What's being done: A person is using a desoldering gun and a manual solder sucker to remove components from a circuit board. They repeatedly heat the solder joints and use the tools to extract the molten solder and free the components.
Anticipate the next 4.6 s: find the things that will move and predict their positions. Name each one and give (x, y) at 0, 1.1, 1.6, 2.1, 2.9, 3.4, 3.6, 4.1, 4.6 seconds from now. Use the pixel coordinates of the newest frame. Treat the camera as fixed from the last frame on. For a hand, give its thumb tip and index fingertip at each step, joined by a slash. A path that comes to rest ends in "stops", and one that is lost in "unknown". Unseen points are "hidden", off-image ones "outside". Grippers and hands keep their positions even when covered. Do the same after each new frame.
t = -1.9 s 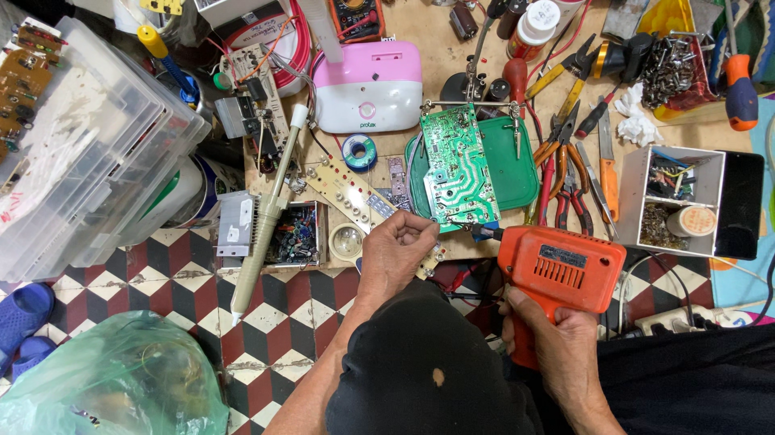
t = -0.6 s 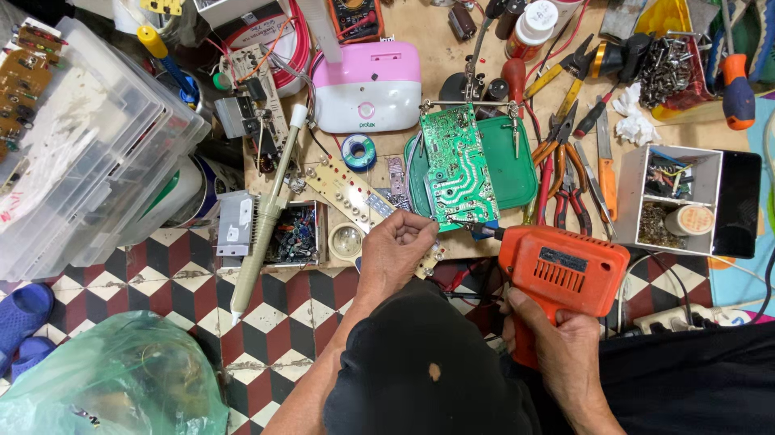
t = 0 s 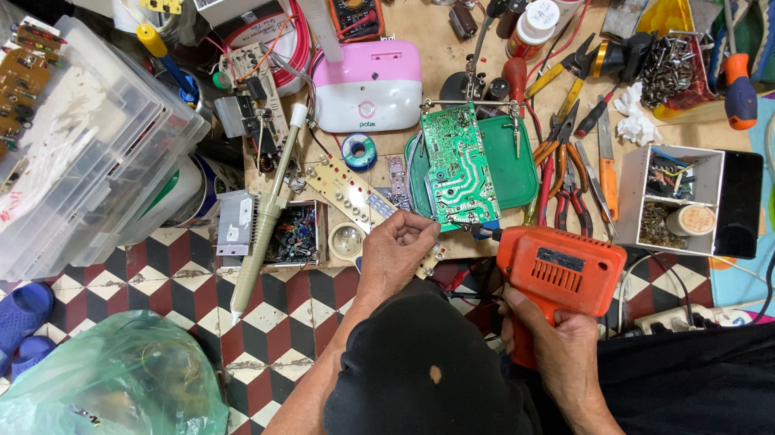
orange soldering gun: (558, 273) (559, 271) (561, 273) (591, 271) (570, 271) (574, 272) (570, 272) stops
left hand: (437, 229)/(435, 231) (439, 229)/(437, 231) (438, 229)/(436, 232) (415, 228)/(409, 228) (401, 230)/(403, 232) (439, 233)/(442, 224) (440, 232)/(439, 228) stops
right hand: (514, 292)/(506, 309) (514, 291)/(507, 309) (516, 293)/(506, 307) (540, 287)/(520, 299) (528, 290)/(516, 313) (529, 291)/(519, 309) (526, 290)/(516, 305) stops

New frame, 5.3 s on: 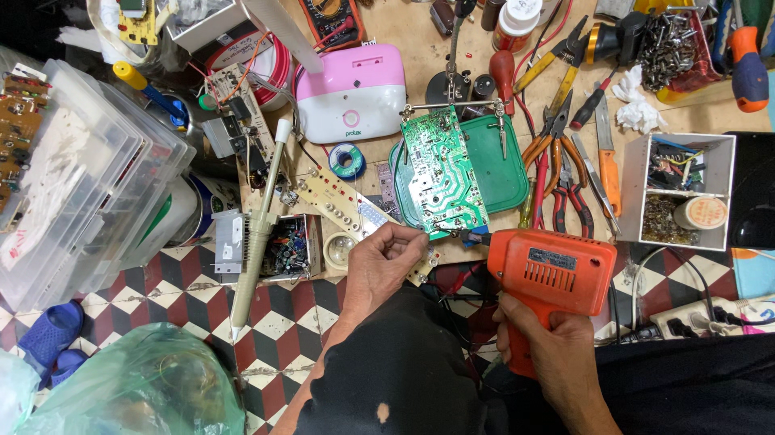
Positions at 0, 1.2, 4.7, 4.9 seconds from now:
orange soldering gun: (550, 274) (619, 278) (677, 165) (677, 165)
left hand: (423, 240)/(424, 240) (398, 234)/(397, 235) (414, 249)/(422, 236) (412, 242)/(417, 230)
right hand: (503, 297)/(499, 317) (560, 287)/(533, 304) (622, 381)/(588, 359) (545, 323)/(522, 310)

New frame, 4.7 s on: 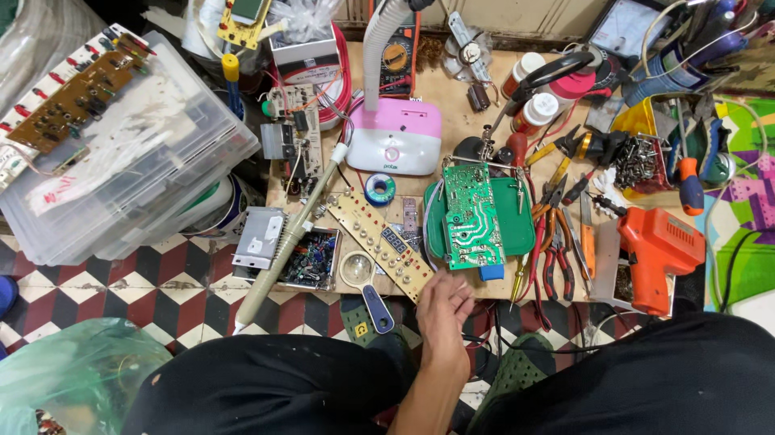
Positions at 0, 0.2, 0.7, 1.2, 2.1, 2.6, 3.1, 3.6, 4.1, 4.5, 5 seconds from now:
green circuit board: (472, 216) (472, 216) (464, 215) (462, 215) (453, 237) (440, 245) (446, 240) (432, 244) (450, 240) (450, 232) (455, 246)
left hand: (446, 279)/(445, 271) (442, 274)/(439, 266) (436, 265)/(434, 258) (436, 262)/(437, 258) (411, 273)/(421, 264) (401, 284)/(408, 273) (438, 287)/(432, 279) (416, 286)/(414, 278) (434, 289)/(425, 281) (425, 270)/(418, 261) (407, 277)/(403, 267)
right hand: (637, 396)/(603, 382) (573, 349)/(547, 339) (488, 265)/(499, 252) (482, 271)/(501, 247) (475, 279)/(471, 270) (448, 293)/(450, 281) (454, 291)/(449, 277) (508, 265)/(502, 253) (506, 203)/(500, 195) (461, 173)/(458, 175) (486, 207)/(486, 200)

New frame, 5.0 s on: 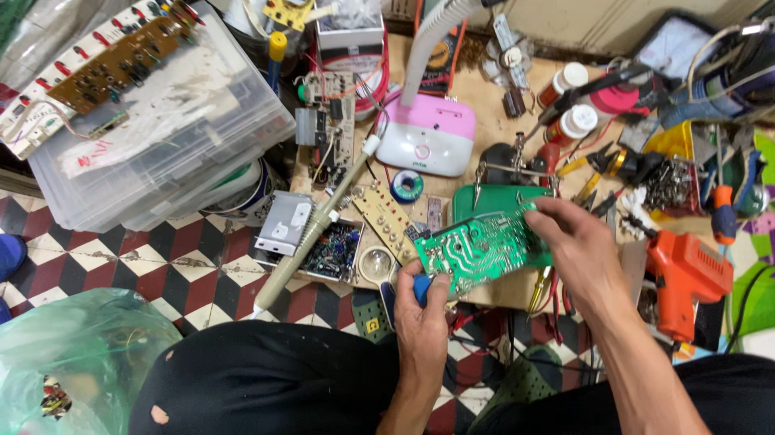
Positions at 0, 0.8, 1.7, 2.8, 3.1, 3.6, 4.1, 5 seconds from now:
green circuit board: (483, 249) (506, 298) (503, 296) (515, 294) (514, 294) (516, 295) (516, 295) (528, 306)
left hand: (440, 276)/(433, 266) (452, 295)/(451, 284) (450, 291)/(450, 287) (468, 295)/(464, 296) (467, 295)/(463, 295) (476, 298)/(465, 296) (489, 304)/(475, 303) (524, 331)/(520, 327)
right hand: (529, 213)/(527, 206) (562, 282)/(561, 271) (555, 280)/(557, 269) (557, 280)/(565, 272) (558, 280)/(565, 272) (559, 280)/(566, 273) (563, 281)/(563, 270) (564, 286)/(552, 270)

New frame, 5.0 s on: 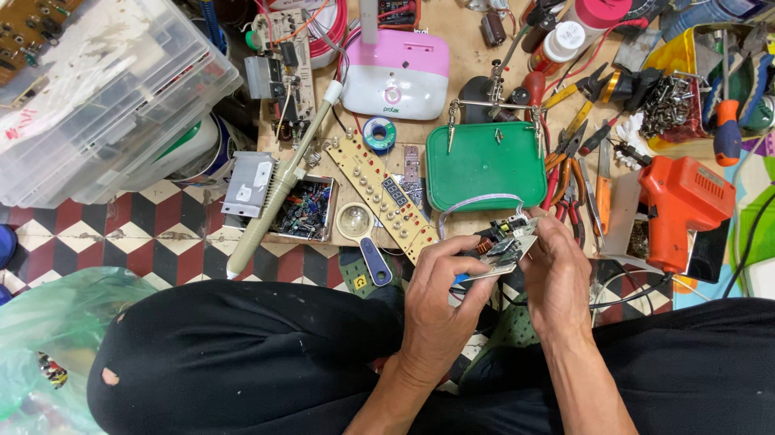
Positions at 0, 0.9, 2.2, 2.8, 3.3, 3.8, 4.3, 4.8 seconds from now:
green circuit board: (499, 247) (502, 255) (506, 260) (476, 239) (477, 235) (481, 230) (495, 228) (499, 229)
left hand: (489, 271)/(482, 266) (495, 272)/(490, 248) (508, 272)/(511, 244) (396, 232)/(413, 219) (404, 237)/(410, 223) (402, 241)/(409, 223) (435, 243)/(431, 218) (442, 250)/(437, 219)
right hand: (540, 224)/(529, 210) (528, 231)/(520, 221) (516, 243)/(509, 236) (552, 224)/(536, 223) (541, 229)/(539, 219) (546, 228)/(545, 219) (560, 230)/(559, 218) (560, 230)/(559, 219)

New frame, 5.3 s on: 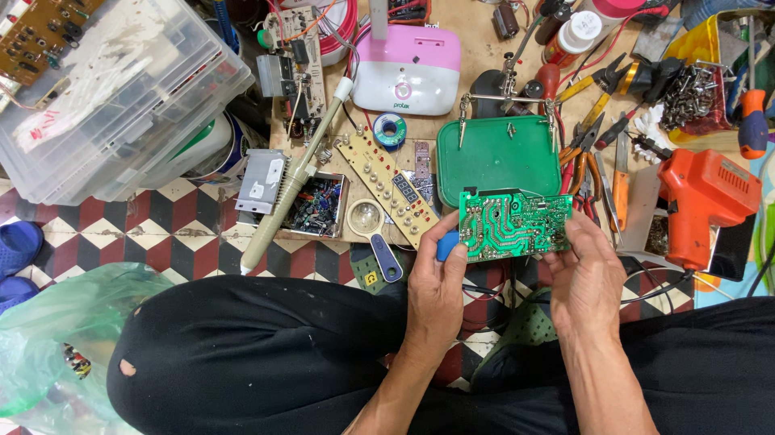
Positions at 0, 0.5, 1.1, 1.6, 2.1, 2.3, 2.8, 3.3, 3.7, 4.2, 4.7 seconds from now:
green circuit board: (516, 225) (512, 226) (510, 225) (508, 225) (498, 227) (493, 227) (483, 224) stops
left hand: (462, 249)/(455, 216) (461, 247)/(454, 215) (443, 243)/(440, 220) (440, 242)/(439, 222) (431, 245)/(430, 225) (428, 241)/(428, 223) (419, 237)/(416, 222) (413, 237)/(411, 223) (412, 236)/(409, 221) (417, 235)/(414, 221) (418, 237)/(409, 226)
right hand: (569, 226)/(570, 214) (566, 227)/(571, 215) (587, 224)/(581, 208) (583, 223)/(577, 207) (570, 227)/(569, 212) (558, 231)/(561, 213) (542, 235)/(550, 203) (538, 244)/(546, 205) (531, 243)/(544, 202) (534, 242)/(546, 207) (533, 242)/(543, 209)

